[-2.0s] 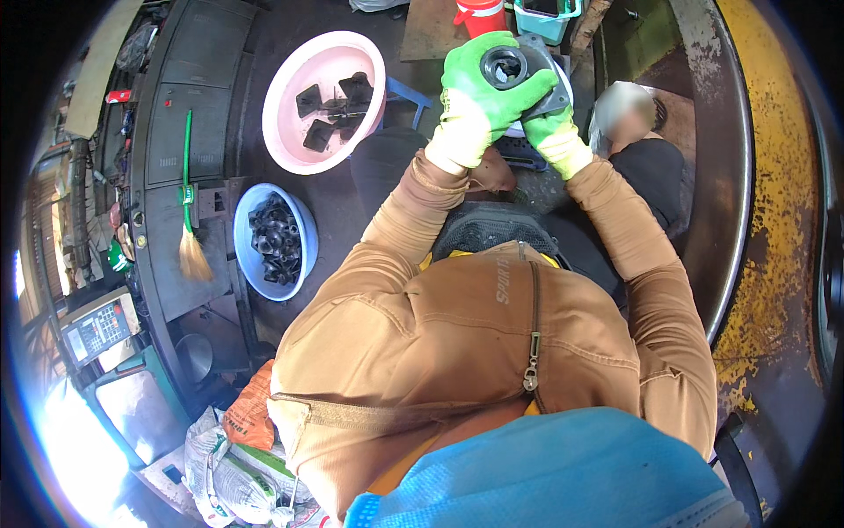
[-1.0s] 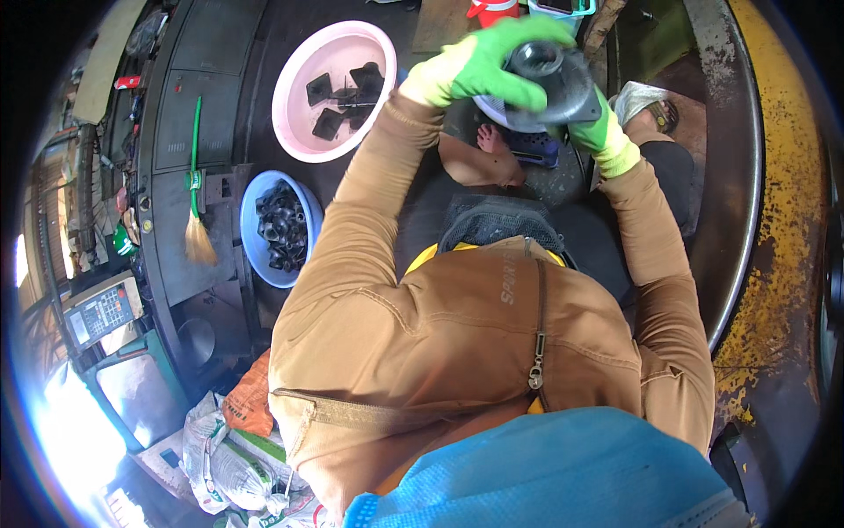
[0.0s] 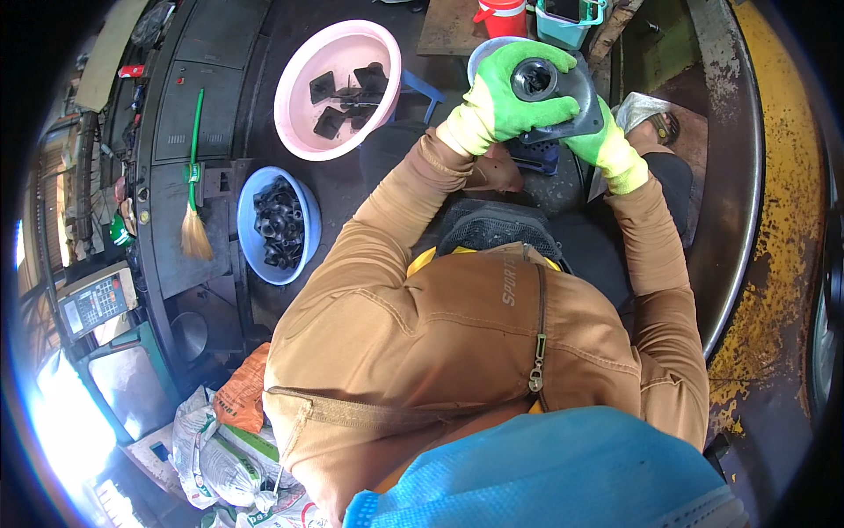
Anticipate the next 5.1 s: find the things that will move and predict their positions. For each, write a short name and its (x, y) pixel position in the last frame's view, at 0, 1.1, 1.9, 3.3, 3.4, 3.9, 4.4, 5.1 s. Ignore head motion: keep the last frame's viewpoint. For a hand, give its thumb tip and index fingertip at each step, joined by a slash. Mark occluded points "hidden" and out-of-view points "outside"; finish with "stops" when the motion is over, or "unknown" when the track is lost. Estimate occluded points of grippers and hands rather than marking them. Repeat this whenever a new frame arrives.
black plastic horn with square flange: (554, 92) (550, 115) (565, 81) (443, 16) (451, 21) (323, 107) (404, 105) (476, 73)
small green-handled trimming knife: hidden hidden hidden (556, 71) (551, 73) (539, 96) (478, 100) (524, 144)
left hand: (570, 113)/(570, 70) (554, 151)/(577, 111) (566, 122)/(587, 52) (422, 13)/(450, 1) (422, 19)/(445, 12) (316, 111)/(329, 105) (417, 141)/(403, 108) (465, 79)/(468, 65)
right hand: (535, 128)/(532, 77) (550, 159)/(525, 96) (543, 112)/(536, 68) (557, 50)/(545, 53) (533, 79)/(548, 65) (527, 104)/(540, 90) (469, 94)/(461, 81) (513, 77)/(501, 70)

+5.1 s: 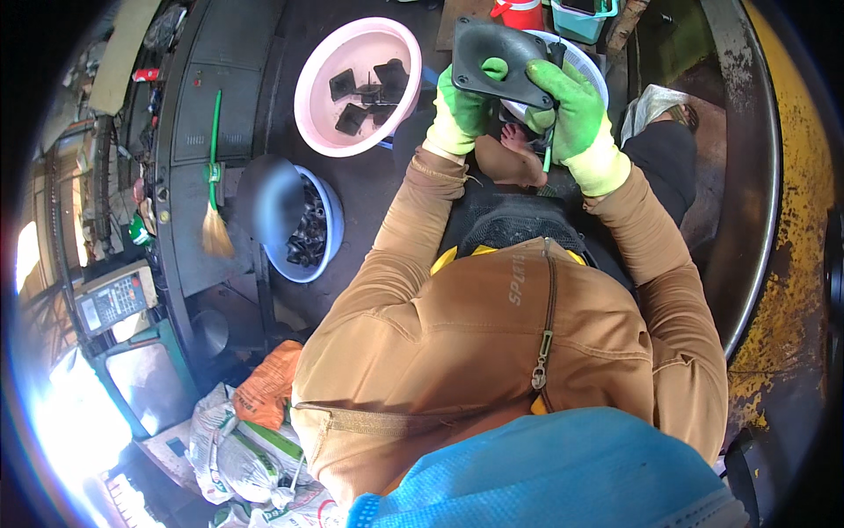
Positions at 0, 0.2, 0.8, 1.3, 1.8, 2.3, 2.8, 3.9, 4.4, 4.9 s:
black plastic horn with square flange: (500, 63) (508, 58) (522, 54) (526, 69) (550, 89) (549, 113) (553, 86) (379, 82) (325, 237) hidden
small green-handled trimming knife: (550, 132) (556, 127) (546, 156) hidden hidden hidden hidden (570, 93) (582, 92) (594, 69)
left hand: (488, 69)/(490, 56) (488, 73)/(493, 65) (535, 82)/(494, 35) (537, 87)/(497, 38) (570, 105)/(538, 55) (556, 132)/(552, 80) (571, 106)/(540, 56) (380, 93)/(383, 75) (340, 244)/(332, 246) (332, 157)/(341, 134)
right hand: (537, 66)/(524, 60) (543, 66)/(528, 50) (523, 89)/(513, 99) (531, 90)/(524, 56) (524, 107)/(529, 61) (531, 121)/(518, 89) (525, 111)/(524, 65) (564, 54)/(549, 57) (576, 68)/(564, 71) (589, 54)/(585, 42)

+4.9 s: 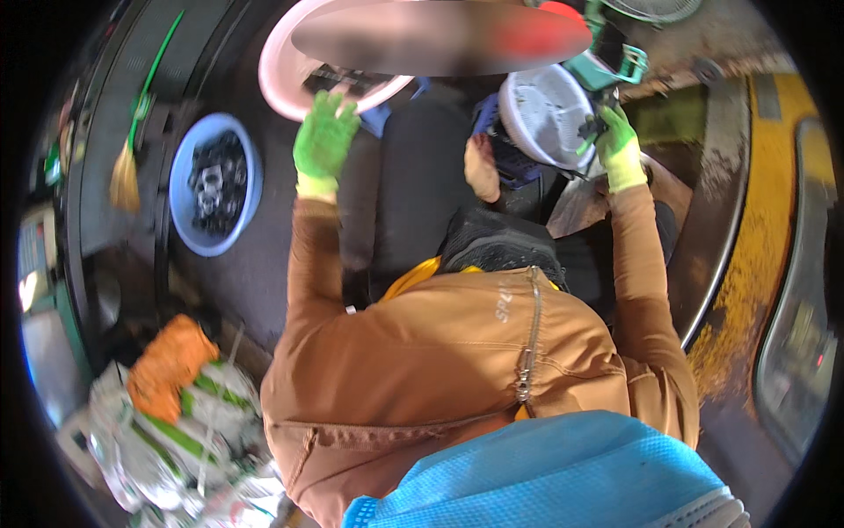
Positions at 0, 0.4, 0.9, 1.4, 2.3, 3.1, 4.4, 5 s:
small green-handled trimming knife: (600, 121) (688, 84) hidden hidden hidden hidden hidden hidden
white plastic colander basket: (547, 116) (547, 116) (547, 116) (560, 104) outside (480, 19) stops
L-shaped metal bar: hidden hidden hidden hidden (600, 189) (579, 159) (590, 154) (538, 145)
black plastic horn with square flange: hidden hidden hidden hidden hidden hidden (524, 82) (507, 127)
left hand: (305, 117)/(325, 94) (515, 130)/(540, 133) (509, 143)/(510, 148) (514, 116)/(503, 93) (467, 19)/(472, 15) (503, 68)/(503, 69) (525, 58)/(524, 50) (511, 137)/(508, 114)
right hand: (603, 108)/(602, 96) (678, 80)/(688, 83) (686, 108)/(701, 114) (634, 144)/(641, 135) (642, 163)/(641, 151) (602, 181)/(601, 174) (578, 132)/(567, 138) (539, 168)/(534, 165)

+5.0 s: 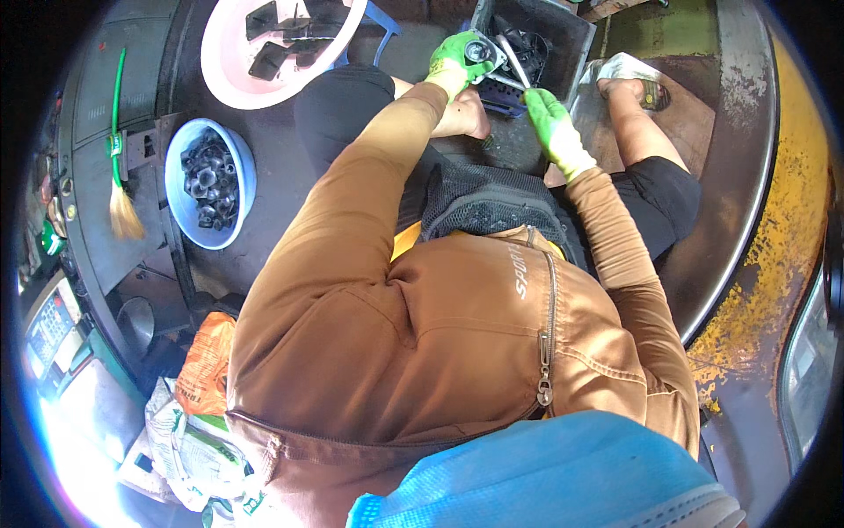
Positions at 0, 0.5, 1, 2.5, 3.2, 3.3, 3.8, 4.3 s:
L-shaped metal bar: (518, 71) (506, 70) (515, 64) (508, 73) (511, 67) (550, 55) (597, 87) (607, 90)
black plastic horn with square flange: (483, 55) (484, 54) (485, 54) (487, 56) (477, 42) (452, 4) outside hidden
left hand: (490, 66)/(481, 42) (488, 64)/(484, 44) (488, 65)/(482, 42) (491, 69)/(483, 36) (494, 57)/(476, 29) (483, 10)/outside outside (513, 46)/(514, 42)
right hand: (526, 97)/(520, 94) (513, 91)/(513, 95) (514, 89)/(510, 92) (510, 92)/(507, 96) (516, 82)/(508, 96) (557, 76)/(540, 96) (598, 101)/(580, 113) (603, 102)/(586, 104)

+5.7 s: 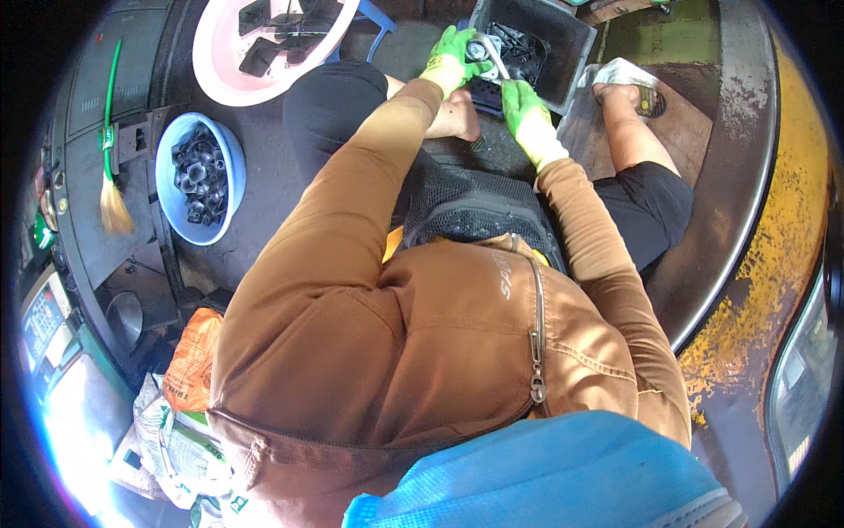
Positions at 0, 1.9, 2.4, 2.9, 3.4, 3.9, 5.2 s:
L-shaped metal bar: (501, 71) (498, 84) (506, 80) (509, 74) (549, 73) (604, 36) outside
black plastic horn with square flange: (483, 54) (485, 57) (487, 53) (488, 55) outside (551, 37) (551, 37)
left hand: (481, 70)/(472, 32) (490, 74)/(478, 38) (492, 71)/(478, 36) (489, 73)/(480, 38) outside outside (411, 20)/(410, 2)
right hand: (506, 88)/(507, 85) (506, 95)/(510, 101) (511, 93)/(515, 100) (514, 93)/(516, 97) (553, 84)/(556, 82) (594, 59)/(603, 49) outside

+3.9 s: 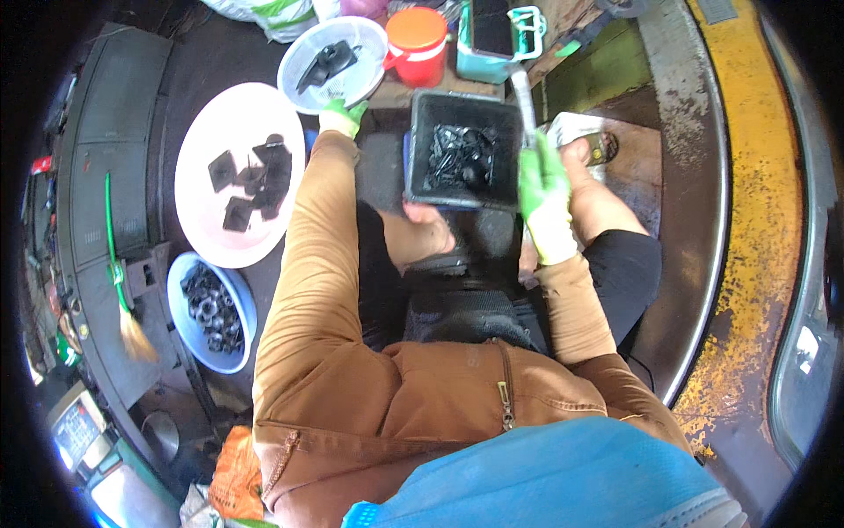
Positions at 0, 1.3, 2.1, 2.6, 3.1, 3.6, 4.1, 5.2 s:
white plastic colander basket: (334, 65) (364, 100) (475, 155) stops
L-shaped metal bar: (527, 121) (591, 24) hidden hidden hidden hidden hidden hidden
left hand: (367, 107)/(339, 98) (350, 175)/(347, 151) (496, 238)/(476, 179) (369, 169)/(380, 183) (316, 142)/(325, 150) (547, 117)/(572, 119) (383, 129)/(400, 124) (658, 169)/(644, 182)
right hand: (525, 152)/(531, 135) (552, 30)/(552, 38) (532, 261)/(534, 237) (721, 518)/outside unknown

